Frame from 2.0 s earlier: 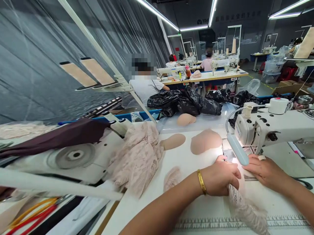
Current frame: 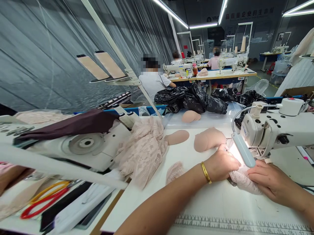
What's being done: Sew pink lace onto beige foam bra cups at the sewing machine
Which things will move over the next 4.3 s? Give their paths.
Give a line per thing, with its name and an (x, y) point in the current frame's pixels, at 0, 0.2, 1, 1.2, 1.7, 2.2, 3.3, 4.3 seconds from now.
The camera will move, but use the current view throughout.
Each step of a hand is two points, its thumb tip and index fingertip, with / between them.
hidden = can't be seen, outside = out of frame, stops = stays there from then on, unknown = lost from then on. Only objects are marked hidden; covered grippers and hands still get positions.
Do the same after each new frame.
lace-covered foam bra cup: (244, 177) (245, 176) (246, 171) (243, 168) (246, 172) (244, 167) (246, 169) (244, 164)
left hand: (231, 167)/(229, 172) (234, 165)/(231, 171) (236, 170)/(238, 169) (238, 175)/(238, 166) (235, 174)/(237, 172) (233, 167)/(236, 166) (235, 166)/(236, 170) (239, 171)/(239, 173)
right hand: (254, 178)/(250, 184) (256, 174)/(250, 179) (262, 164)/(254, 161) (253, 173)/(246, 162) (261, 166)/(246, 163) (259, 164)/(243, 156) (263, 164)/(252, 163) (260, 171)/(251, 175)

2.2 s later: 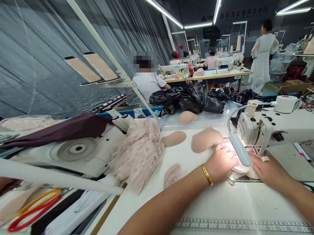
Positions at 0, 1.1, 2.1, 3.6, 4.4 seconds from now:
lace-covered foam bra cup: (241, 166) (244, 168) (241, 163) (229, 143) (229, 143)
pink lace piece: (173, 176) (173, 176) (173, 176) (182, 187) (223, 201)
left hand: (231, 167)/(234, 165) (233, 165)/(234, 169) (237, 170)/(237, 172) (183, 204)/(185, 204) (220, 208)/(216, 188)
right hand: (257, 162)/(241, 155) (260, 162)/(249, 161) (257, 169)/(249, 173) unknown

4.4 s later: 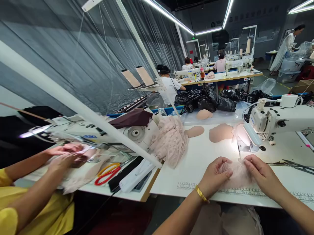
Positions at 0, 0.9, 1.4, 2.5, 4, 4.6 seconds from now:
pink lace piece: (236, 174) (232, 173) (244, 178) (225, 147) (232, 139) (246, 156)
beige foam bra cup: (221, 133) (224, 132) (229, 168) (245, 155) (247, 154) (245, 152)
left hand: (235, 173)/(231, 164) (219, 138)/(218, 126) (223, 157)/(221, 158) (241, 157)/(240, 160) (245, 151)/(247, 152) (244, 146)/(246, 146)
right hand: (245, 163)/(243, 168) (242, 153)/(244, 162) (251, 150)/(242, 159) (257, 156)/(248, 157) (257, 153)/(252, 154) (258, 153)/(256, 157)

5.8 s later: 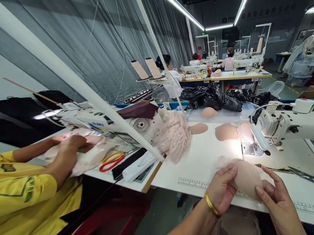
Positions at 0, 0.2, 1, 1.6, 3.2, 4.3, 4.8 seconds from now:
pink lace piece: (226, 164) (226, 168) (229, 165) (259, 187) (261, 174) (259, 170) (258, 168)
beige foam bra cup: (247, 178) (248, 179) (249, 177) (256, 172) (256, 160) (257, 160) (254, 160)
left hand: (237, 166)/(241, 164) (237, 167)/(240, 163) (246, 163)/(248, 162) (245, 178)/(245, 182) (245, 162)/(246, 165) (266, 136)/(271, 132) (271, 132)/(273, 129)
right hand: (259, 188)/(260, 170) (257, 185)/(259, 170) (258, 183)/(262, 166) (260, 162)/(253, 167) unknown

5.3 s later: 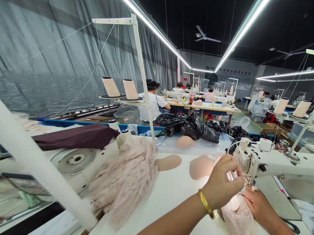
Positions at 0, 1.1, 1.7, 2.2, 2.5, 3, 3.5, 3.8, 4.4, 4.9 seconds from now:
pink lace piece: (240, 217) outside (238, 209) (249, 228) (242, 227) stops
dark metal scissors: (291, 227) (291, 227) (291, 227) (291, 227) (277, 219) (257, 211) (287, 203) stops
left hand: (240, 179)/(241, 181) (251, 218)/(246, 209) (230, 194)/(230, 198) (250, 215)/(253, 219) (238, 200)/(238, 207) (240, 197)/(240, 204) (227, 188)/(229, 194) (228, 186)/(232, 191) stops
right hand: (245, 196)/(237, 197) (247, 222)/outside (245, 197)/(252, 207) (261, 229)/outside (284, 227)/(278, 219) (252, 212)/(257, 217) (264, 200)/(264, 194) (243, 184)/(244, 189) (238, 189)/(241, 193) (238, 189)/(239, 192)

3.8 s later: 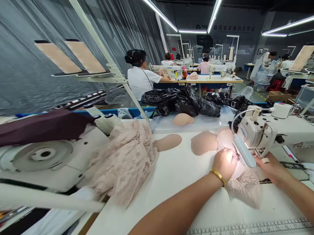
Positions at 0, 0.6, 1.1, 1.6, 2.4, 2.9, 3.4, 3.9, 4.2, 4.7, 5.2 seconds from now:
pink lace piece: (245, 187) (245, 187) (245, 187) (246, 189) (222, 192) (223, 190) (230, 190) (246, 198) (252, 206) (256, 198) (258, 195)
beige foam bra cup: (238, 170) (238, 170) (238, 170) (240, 170) (247, 207) (246, 209) (251, 207) (250, 198) (248, 188) (249, 182) (249, 180)
left hand: (232, 157)/(236, 161) (232, 157)/(234, 162) (233, 157)/(235, 162) (238, 161)/(239, 165) (219, 171)/(244, 182) (235, 188)/(242, 183) (239, 187)/(247, 183) (261, 233)/(261, 212) (236, 201)/(236, 204) (240, 195)/(241, 198) (245, 194)/(245, 197)
right hand: (248, 154)/(248, 158) (243, 159)/(245, 162) (242, 159)/(244, 161) (244, 159)/(245, 159) (258, 207)/(257, 168) (257, 212)/(258, 175) (258, 206)/(258, 173) (259, 207)/(254, 182) (247, 172)/(241, 179) (253, 170)/(246, 175) (253, 170)/(241, 171)

